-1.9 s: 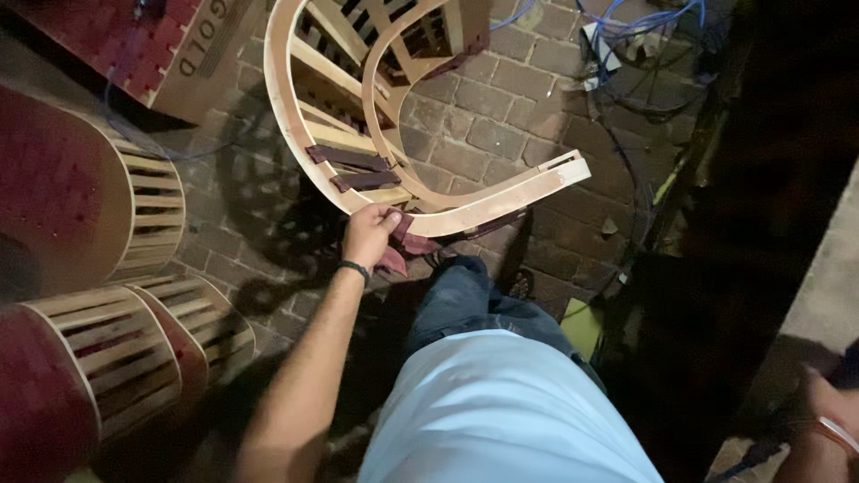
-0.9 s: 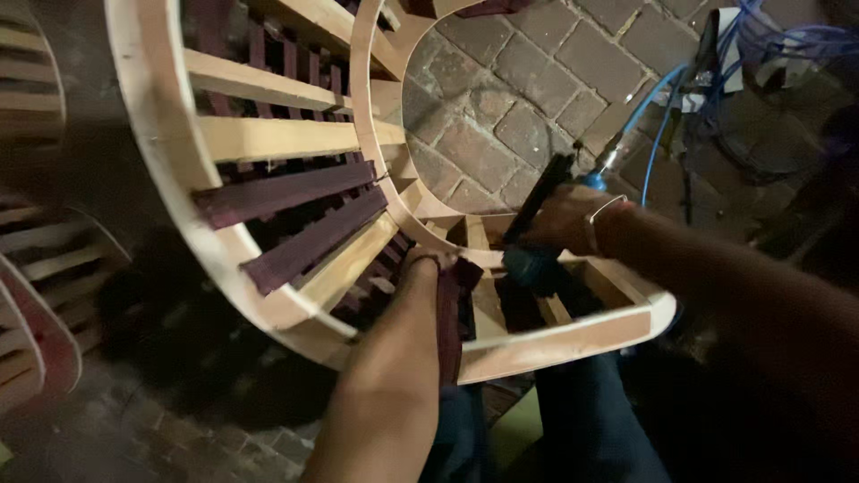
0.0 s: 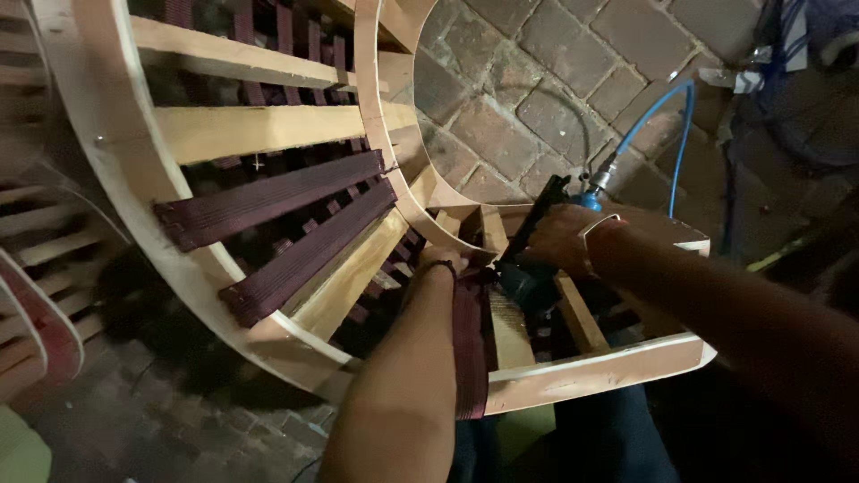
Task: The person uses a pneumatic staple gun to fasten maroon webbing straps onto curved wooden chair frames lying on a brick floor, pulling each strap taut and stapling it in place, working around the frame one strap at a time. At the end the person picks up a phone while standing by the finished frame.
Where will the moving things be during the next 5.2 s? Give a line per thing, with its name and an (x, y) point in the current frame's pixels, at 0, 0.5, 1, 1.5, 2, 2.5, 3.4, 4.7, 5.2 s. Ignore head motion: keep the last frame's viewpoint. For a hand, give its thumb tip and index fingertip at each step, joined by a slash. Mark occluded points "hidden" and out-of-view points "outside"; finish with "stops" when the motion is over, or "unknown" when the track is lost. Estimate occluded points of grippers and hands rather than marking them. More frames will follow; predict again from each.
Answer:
blue pneumatic staple gun: (540, 252) (558, 261) (622, 267) (665, 196) (504, 153) (442, 133) (386, 117) (385, 108) (498, 151)
maroon webbing strap: (470, 342) (467, 365) (419, 380) outside hidden (125, 10) (123, 39) (116, 41) outside
left hand: (467, 251)/(461, 255) (452, 229)/(440, 233) (399, 97)/(394, 117) outside outside (354, 49)/(343, 56) (333, 58)/(339, 63) (337, 60)/(332, 54) (443, 225)/(417, 207)
right hand: (554, 260)/(521, 259) (585, 284)/(532, 260) (642, 266)/(612, 247) (682, 218)/(683, 203) (530, 180)/(539, 173) (441, 161)/(429, 108) (392, 132)/(376, 99) (391, 128)/(396, 111) (504, 179)/(518, 143)

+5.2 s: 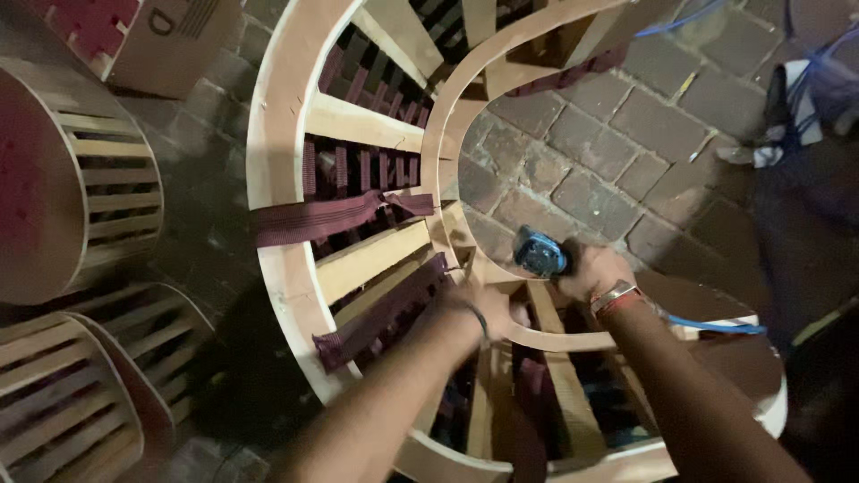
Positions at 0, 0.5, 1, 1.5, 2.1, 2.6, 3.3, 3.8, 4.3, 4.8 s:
blue pneumatic staple gun: (550, 255) (550, 260) (474, 220) (465, 221) (524, 202) (501, 167) (467, 154) (466, 188) (459, 175) (452, 177)
maroon webbing strap: (533, 409) (525, 452) hidden hidden (370, 146) (344, 186) (301, 218) (305, 233) (322, 235) (331, 236)
left hand: (512, 322)/(485, 303) (527, 438)/(512, 422) (582, 455)/(557, 422) (529, 460)/(533, 441) (359, 158)/(393, 128) (420, 182)/(440, 171) (413, 180)/(407, 179) (405, 156)/(410, 166) (403, 143)/(393, 147) (395, 136)/(381, 151)
right hand: (558, 279)/(567, 247) (561, 283)/(562, 256) (485, 236)/(503, 226) (474, 232)/(476, 222) (508, 226)/(531, 218) (468, 179)/(469, 177) (450, 175)/(469, 171) (479, 203)/(468, 173) (470, 190)/(456, 162) (469, 190)/(462, 165)

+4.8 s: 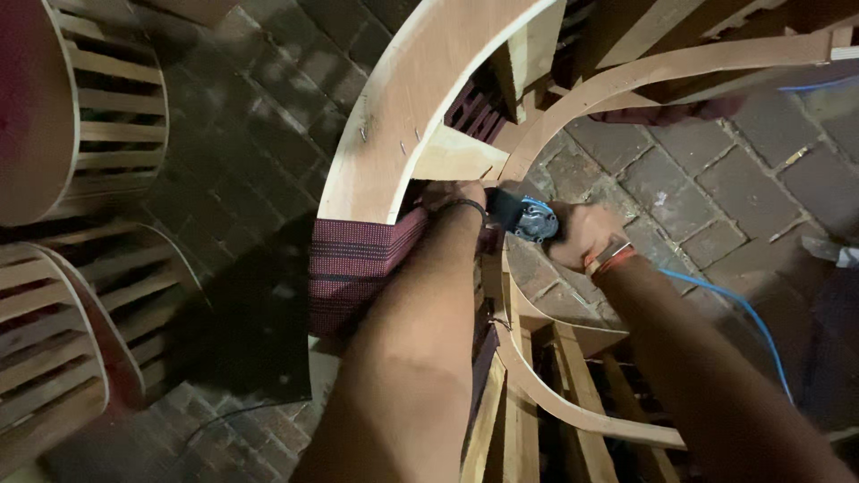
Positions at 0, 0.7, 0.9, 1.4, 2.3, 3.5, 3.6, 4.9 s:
curved wooden chair frame: (470, 275) (470, 275) (470, 275) (470, 275) (470, 275) (451, 333) (451, 334) (441, 348)
blue pneumatic staple gun: (528, 219) (524, 240) (526, 239) (529, 228) (537, 221) (390, 414) (387, 426) (498, 303)
maroon webbing strap: (365, 250) (364, 252) (364, 252) (364, 249) (363, 249) (451, 302) (456, 312) (374, 276)
left hand: (466, 148)/(441, 159) (471, 169)/(453, 166) (470, 172)/(442, 168) (472, 166)/(448, 176) (468, 169)/(447, 179) (477, 232)/(439, 226) (456, 238)/(418, 237) (381, 237)/(350, 235)
right hand: (546, 242)/(541, 206) (547, 263)/(550, 239) (546, 258)/(531, 220) (549, 250)/(539, 218) (543, 236)/(543, 207) (402, 468)/(426, 449) outside/(422, 448) (519, 357)/(536, 340)

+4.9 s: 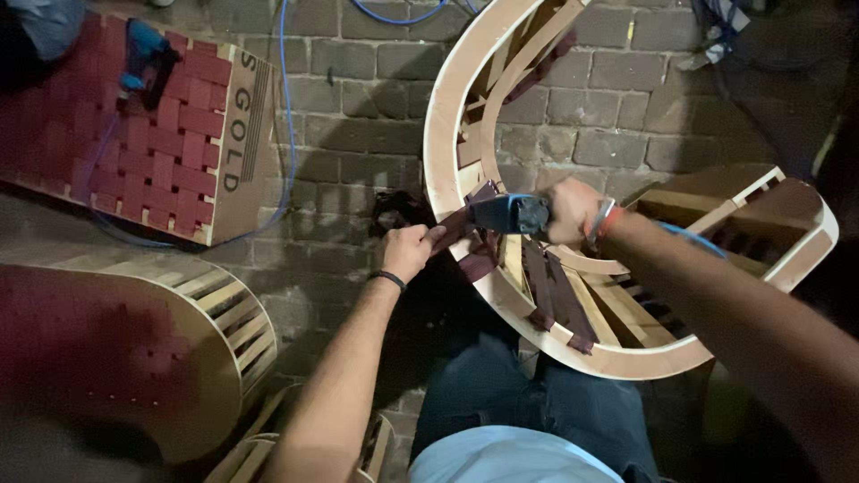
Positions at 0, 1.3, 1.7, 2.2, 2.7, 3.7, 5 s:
blue pneumatic staple gun: (517, 215) (588, 271) (598, 296) (596, 285) (570, 285) (544, 261) (532, 263)
maroon webbing strap: (476, 262) (490, 257) (503, 225) (490, 254) (498, 257) (490, 250) (490, 246)
maroon webbing strap: (456, 223) (479, 216) stops
left hand: (442, 228)/(426, 243) (486, 212)/(485, 204) (509, 224)/(500, 212) (528, 215)/(523, 220) (524, 237)/(527, 239) (464, 278)/(471, 283) (467, 274)/(473, 277)
right hand: (545, 228)/(548, 216) (592, 299)/(602, 292) (593, 325)/(604, 318) (595, 316)/(604, 305) (581, 314)/(586, 304) (573, 275)/(576, 267) (566, 277)/(555, 263)

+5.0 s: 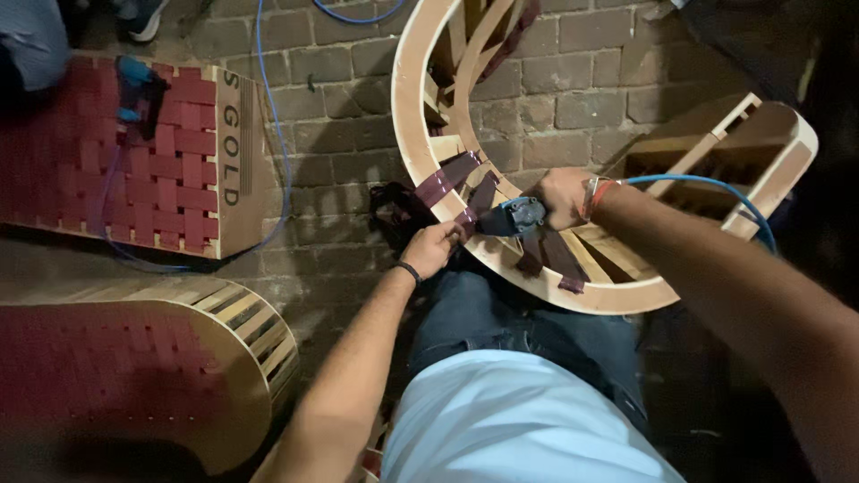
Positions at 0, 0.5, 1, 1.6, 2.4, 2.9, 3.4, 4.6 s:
curved wooden chair frame: (503, 241) (503, 223) (499, 228) (498, 222) (564, 169) (550, 158) (615, 208) (490, 197)
blue pneumatic staple gun: (517, 216) (602, 254) (610, 268) (643, 271) outside outside outside hidden
maroon webbing strap: (475, 208) (485, 203) (485, 203) (485, 203) (485, 203) (485, 203) (485, 203) (467, 185)
large brass-handled scissors: hidden hidden hidden hidden outside outside outside (574, 254)
left hand: (456, 236)/(463, 239) (460, 203)/(462, 185) (483, 228)/(479, 213) (486, 237)/(470, 232) (770, 269)/(755, 249) (759, 246)/(750, 232) outside (471, 249)/(459, 227)
right hand: (549, 221)/(538, 211) (601, 283)/(611, 257) (606, 295)/(618, 287) (632, 301)/(650, 287) outside outside outside (598, 262)/(608, 284)

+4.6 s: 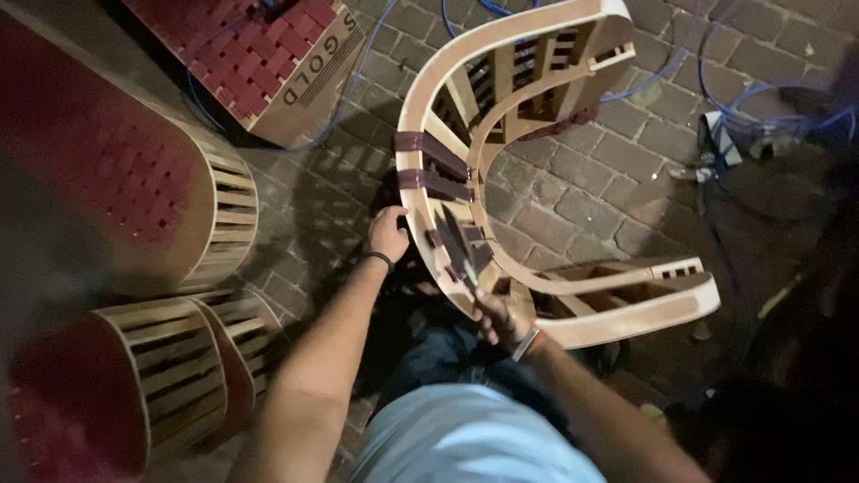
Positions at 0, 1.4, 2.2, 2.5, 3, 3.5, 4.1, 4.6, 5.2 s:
maroon webbing strap: (432, 149) (432, 149) (430, 153) (429, 155) (437, 158) (431, 154) (441, 165) stops
large brass-handled scissors: (464, 266) (424, 230) (420, 203) (416, 196) (426, 190) (413, 180) (510, 249) (615, 330) outside
maroon webbing offcuts: hidden hidden hidden hidden hidden hidden (395, 224) (458, 287) (585, 356)
left hand: (406, 225)/(409, 204) (387, 173)/(389, 170) (410, 142)/(400, 150) (407, 145)/(396, 154) (411, 146)/(403, 155) (405, 136)/(394, 146) (404, 200)/(389, 211) (477, 275)/(457, 280) (611, 337)/(593, 335)
right hand: (482, 290)/(481, 314) (425, 256)/(431, 276) (430, 225)/(426, 249) (423, 218)/(420, 242) (432, 217)/(429, 244) (415, 198)/(412, 224) (504, 281)/(499, 304) (592, 355)/(582, 378) outside

